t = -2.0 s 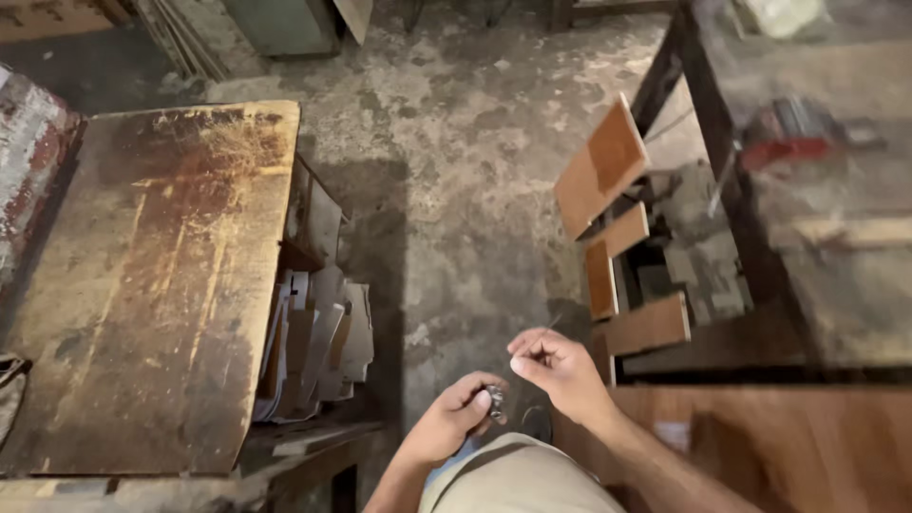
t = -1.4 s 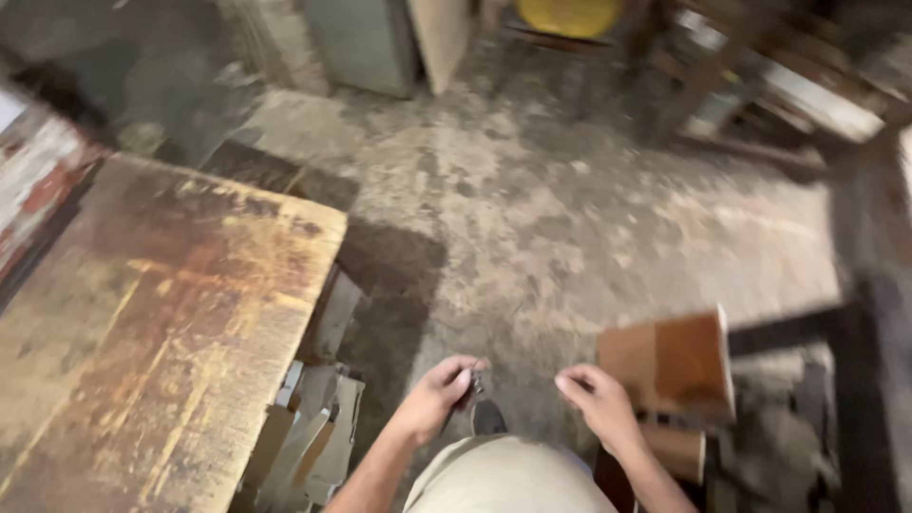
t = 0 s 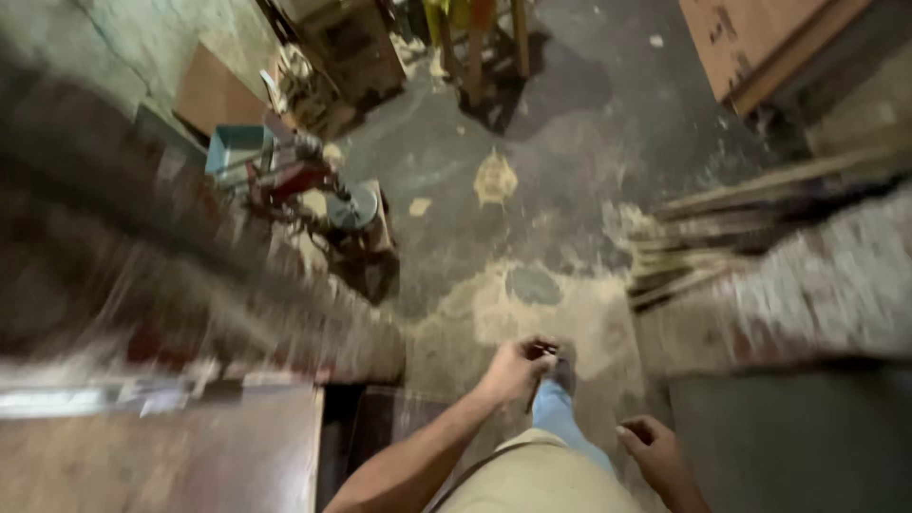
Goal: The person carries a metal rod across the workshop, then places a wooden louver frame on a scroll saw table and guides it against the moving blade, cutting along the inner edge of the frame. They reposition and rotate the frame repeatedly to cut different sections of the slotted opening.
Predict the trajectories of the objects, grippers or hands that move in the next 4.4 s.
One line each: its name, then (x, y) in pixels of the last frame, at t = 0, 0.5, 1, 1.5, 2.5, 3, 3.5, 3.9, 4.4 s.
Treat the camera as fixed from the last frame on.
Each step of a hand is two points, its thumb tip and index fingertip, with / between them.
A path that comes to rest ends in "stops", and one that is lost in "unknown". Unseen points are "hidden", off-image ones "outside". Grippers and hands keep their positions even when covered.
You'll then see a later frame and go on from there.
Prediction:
metal rod with blade clamp: (539, 363) (538, 128) outside outside hidden hidden hidden outside outside
yellow cloth: (453, 11) (453, 11) (453, 11) (453, 11) (453, 11) outside outside outside outside
left hand: (551, 360)/(555, 348) (539, 118)/(535, 112) outside outside outside outside outside outside outside
right hand: (618, 428)/(620, 427) (563, 143)/(562, 136) outside outside unknown

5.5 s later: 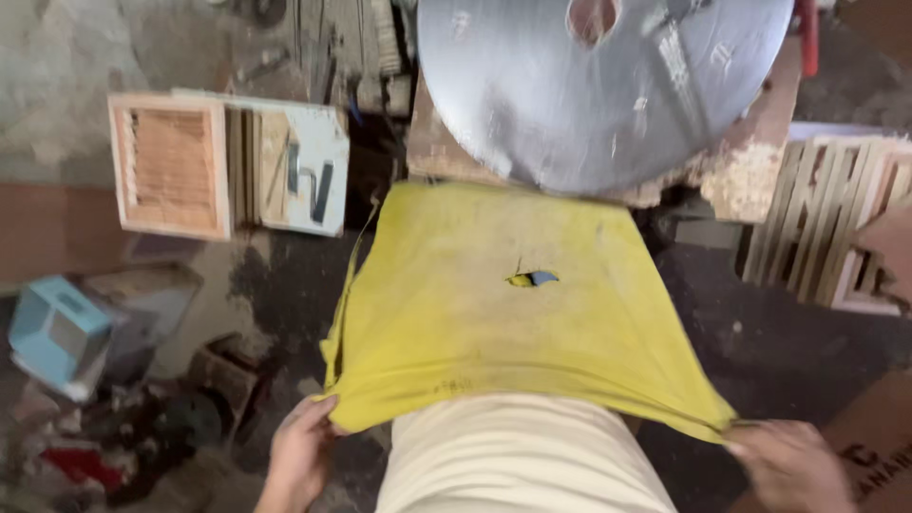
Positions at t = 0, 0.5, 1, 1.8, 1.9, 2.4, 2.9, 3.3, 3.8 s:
metal rod with blade clamp: (677, 71) (677, 71) (699, 60) (566, 211) (565, 210) (586, 160) (614, 97) (642, 32) (651, 8)
yellow cloth: (513, 306) (537, 282) stops
left hand: (335, 391)/(347, 387) (454, 175)/(441, 168) (479, 126)/(472, 125) (478, 126)/(481, 122) (476, 127)/(481, 121) (493, 122)/(499, 104) (560, 61)/(556, 51) (608, 24)/(600, 22) outside
right hand: (730, 447)/(734, 436) (736, 87)/(765, 56) (693, 12)/outside (572, 174)/(583, 153) (568, 178)/(581, 154) (599, 89)/(601, 67) (675, 41)/(681, 24) (687, 30)/(690, 13) (693, 18)/outside

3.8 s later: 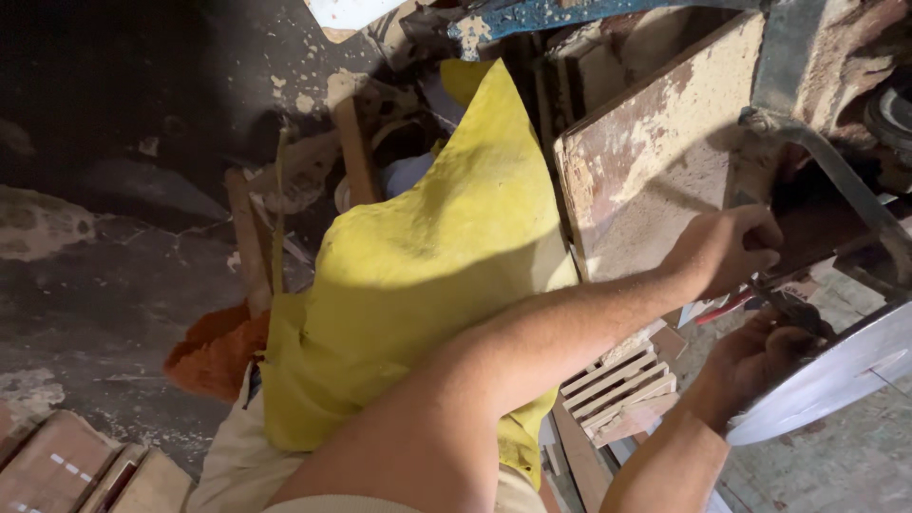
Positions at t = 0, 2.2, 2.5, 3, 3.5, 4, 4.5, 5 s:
red-handled pliers: (774, 352) (774, 352) (774, 352) (774, 352) (774, 352) (774, 352) (698, 250) (781, 318)
left hand: (774, 258)/(772, 242) (843, 407)/outside (836, 345)/outside (823, 316)/(886, 302) (816, 324)/(869, 321) outside outside outside

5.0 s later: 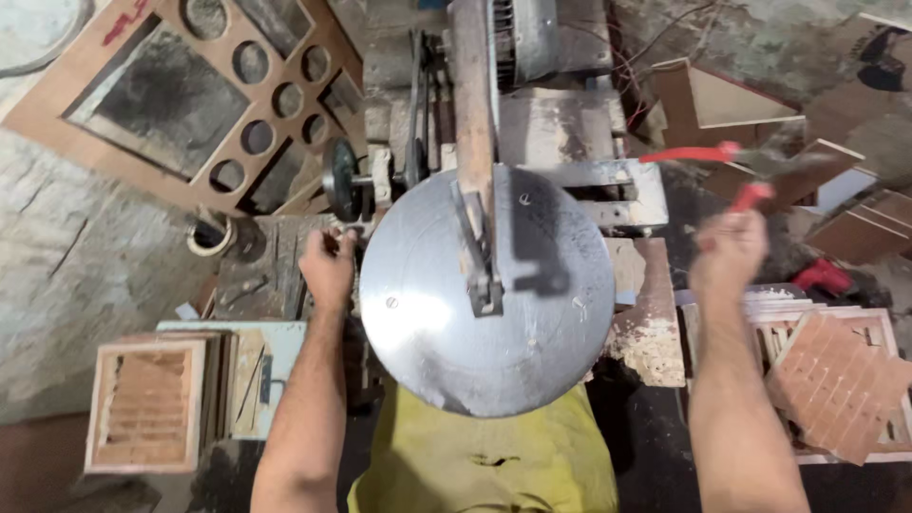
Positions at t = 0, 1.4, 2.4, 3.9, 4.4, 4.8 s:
red-handled pliers: (724, 171) (521, 427) (527, 435) (507, 372) (513, 367) (542, 354)
left hand: (353, 236)/(339, 240) (469, 338)/(465, 336) (472, 342)/(465, 341) (445, 312)/(441, 313) stops
right hand: (722, 218)/(720, 229) (525, 428)/(502, 396) (524, 408)/(502, 384) (526, 450)/(492, 404) (532, 436)/(514, 396) (582, 415)/(563, 382)

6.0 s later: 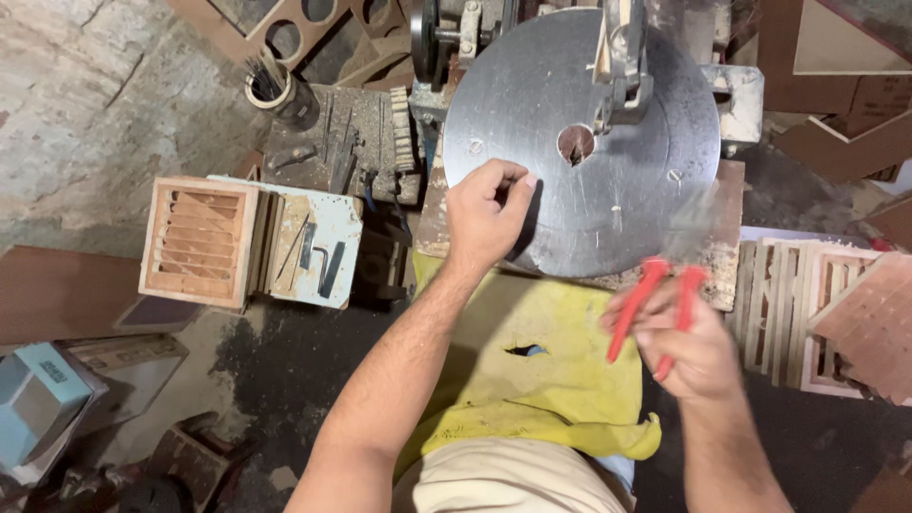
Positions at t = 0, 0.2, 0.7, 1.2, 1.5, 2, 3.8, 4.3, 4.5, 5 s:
red-handled pliers: (670, 285) (783, 232) (736, 146) stops
wooden louver frame: (198, 241) (198, 241) (198, 241) (198, 241) (198, 241) (198, 241) (188, 239) (237, 160) (333, 232) (475, 240)
left hand: (528, 176)/(521, 175) (530, 178)/(524, 178) (528, 185)/(523, 185) (527, 186)/(521, 185) (531, 178)/(525, 177) (565, 167)/(561, 142) (183, 278)/(200, 280) (168, 276)/(154, 260) (179, 220)/(173, 200) (388, 152)/(335, 93)
right hand: (646, 334)/(643, 304) (751, 249)/(751, 237) (733, 111)/(734, 112) (704, 160)/(688, 158) (686, 160)/(698, 150) (688, 44)/(694, 36) (611, 235)/(613, 232) (595, 254)/(602, 260) (520, 263)/(530, 244) (573, 237)/(556, 225)

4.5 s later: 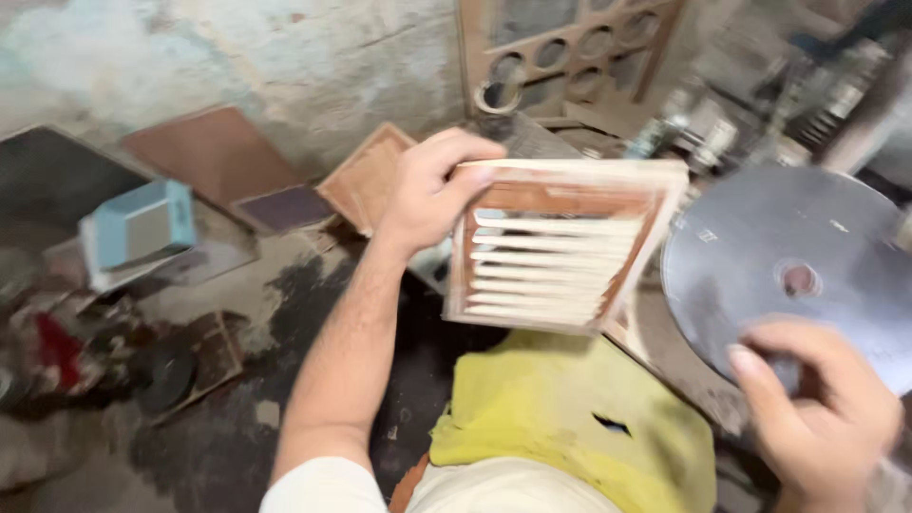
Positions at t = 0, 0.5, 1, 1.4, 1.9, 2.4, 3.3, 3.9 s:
wooden louver frame: (559, 245) (647, 314) (688, 270) (705, 264) (721, 270) (723, 267) (705, 271) (697, 265)
left hand: (491, 178)/(496, 161) (674, 213)/(670, 152) (611, 271)/(612, 276) (634, 253)/(632, 259) (649, 252)/(646, 257) (653, 248)/(649, 251) (663, 245)/(638, 198) (811, 313)/(835, 253)
right hand: (745, 358)/(768, 349) (767, 361)/(747, 342) (831, 333)/(826, 306) (850, 326)/(822, 288) (853, 321)/(811, 292) (849, 320)/(812, 296) outside (864, 334)/(874, 323)

